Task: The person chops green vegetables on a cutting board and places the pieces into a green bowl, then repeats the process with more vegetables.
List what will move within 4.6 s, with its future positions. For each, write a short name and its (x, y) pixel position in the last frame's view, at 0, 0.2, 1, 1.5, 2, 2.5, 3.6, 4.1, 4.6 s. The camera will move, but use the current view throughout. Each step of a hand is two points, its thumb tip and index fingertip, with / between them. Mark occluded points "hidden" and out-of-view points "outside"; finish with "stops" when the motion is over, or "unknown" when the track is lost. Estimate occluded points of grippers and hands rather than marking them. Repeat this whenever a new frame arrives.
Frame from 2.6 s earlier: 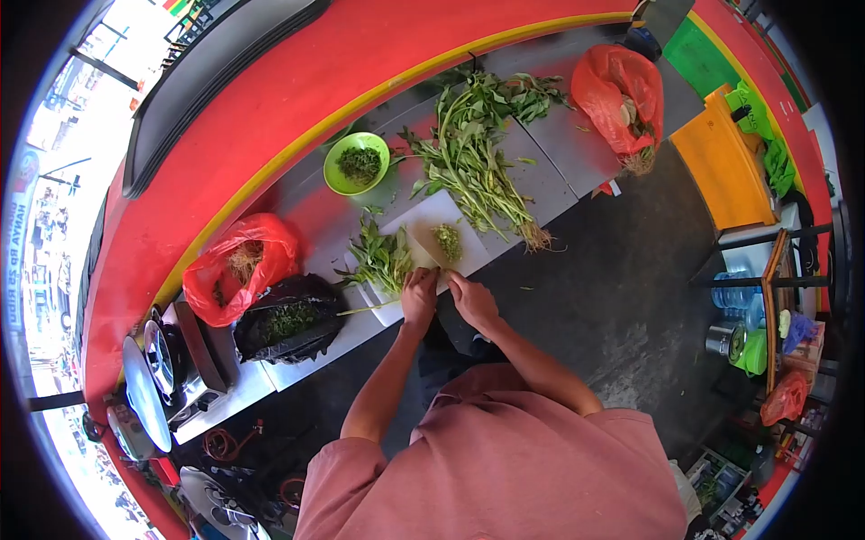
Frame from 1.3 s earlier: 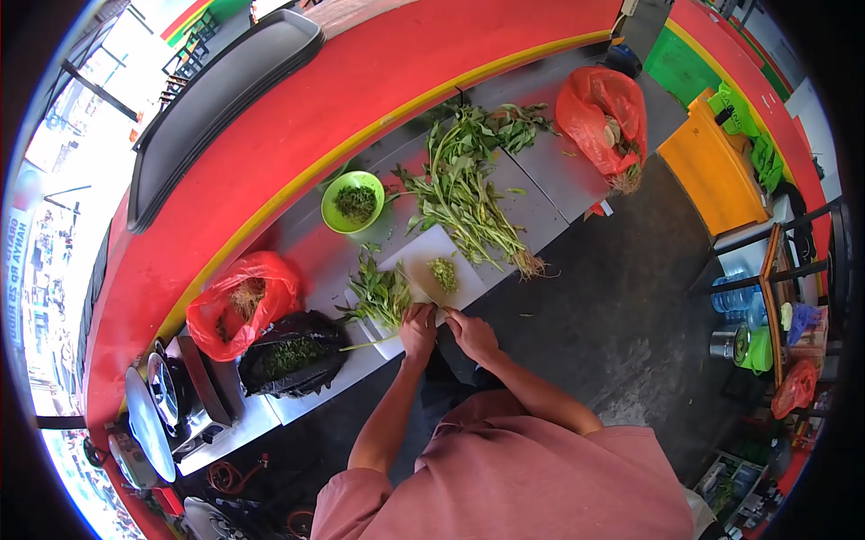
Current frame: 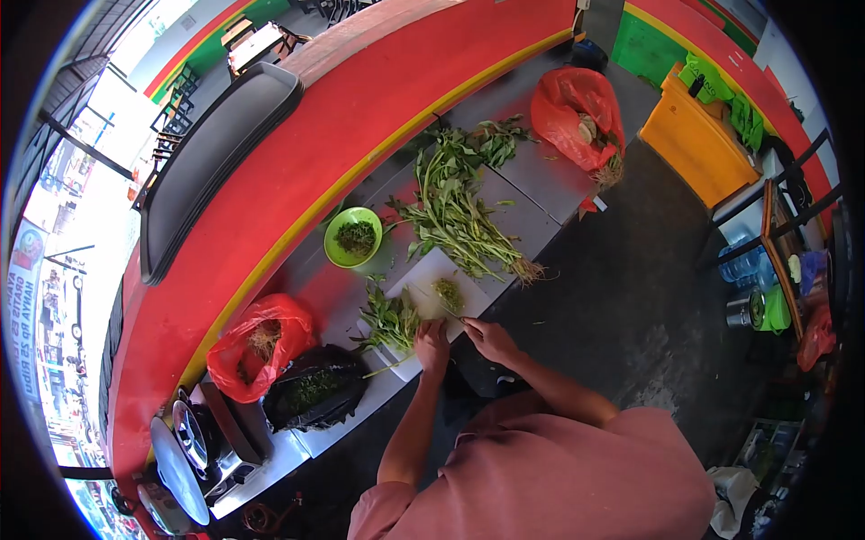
right hand: (466, 324)/(463, 316) (467, 331)/(465, 321) (456, 328)/(452, 318) (448, 325)/(445, 312) (446, 325)/(445, 314) (448, 330)/(446, 319) stops

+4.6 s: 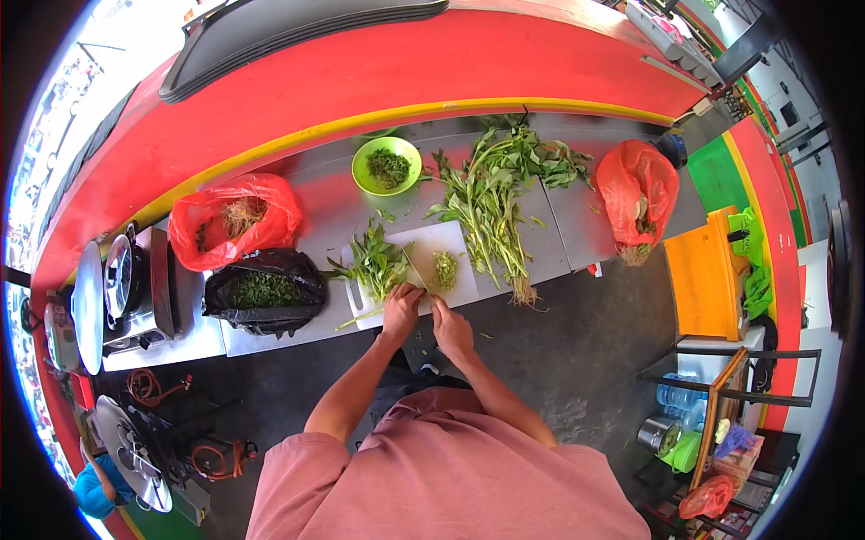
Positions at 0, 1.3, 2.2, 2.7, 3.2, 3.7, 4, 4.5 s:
kitchen knife: (419, 278) (441, 268) (447, 284) (435, 283) (443, 276) (433, 280) stops
right hand: (434, 305)/(435, 294) (456, 293)/(458, 286) (459, 313)/(461, 303) (446, 318)/(448, 307) (454, 309)/(456, 298) (448, 312)/(449, 302) (447, 313)/(447, 300) (441, 304)/(441, 290)

